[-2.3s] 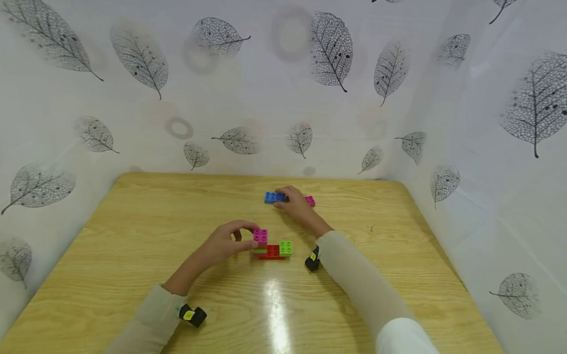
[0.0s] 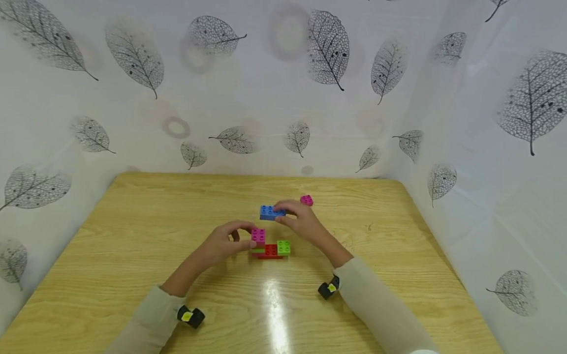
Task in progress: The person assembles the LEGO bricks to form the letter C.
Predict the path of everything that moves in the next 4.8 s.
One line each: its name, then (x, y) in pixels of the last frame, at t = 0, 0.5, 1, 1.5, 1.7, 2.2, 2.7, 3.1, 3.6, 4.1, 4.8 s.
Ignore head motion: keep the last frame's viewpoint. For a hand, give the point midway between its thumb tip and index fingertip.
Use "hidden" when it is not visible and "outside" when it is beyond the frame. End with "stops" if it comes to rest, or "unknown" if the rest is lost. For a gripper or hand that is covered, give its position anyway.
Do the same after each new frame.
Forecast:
blue rectangular LEGO brick: (273, 212) (274, 223) (274, 228) (272, 230) stops
right hand: (273, 216) (276, 226) (274, 232) (272, 235) stops

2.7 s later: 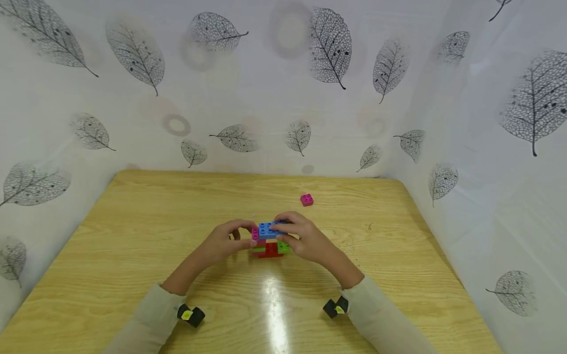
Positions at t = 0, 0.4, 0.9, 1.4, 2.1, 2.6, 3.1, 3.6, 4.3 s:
right hand: (273, 236) (272, 236) (272, 237) (273, 238) (274, 236) (282, 218) (303, 198) stops

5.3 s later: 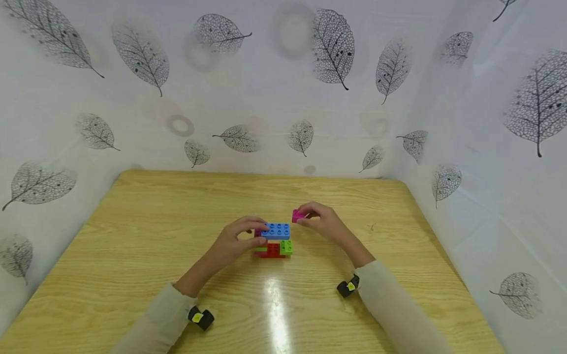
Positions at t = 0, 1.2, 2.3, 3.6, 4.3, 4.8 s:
blue rectangular LEGO brick: (276, 231) (276, 231) (275, 231) (276, 231) (276, 230) (275, 211)
small magenta square LEGO brick: (299, 215) (291, 236) (290, 237) (290, 237) (291, 238) (287, 218)
left hand: (267, 235) (268, 237) (267, 238) (261, 234) (257, 239) (258, 219)
right hand: (297, 218) (290, 244) (289, 243) (292, 240) (292, 239) (288, 220)

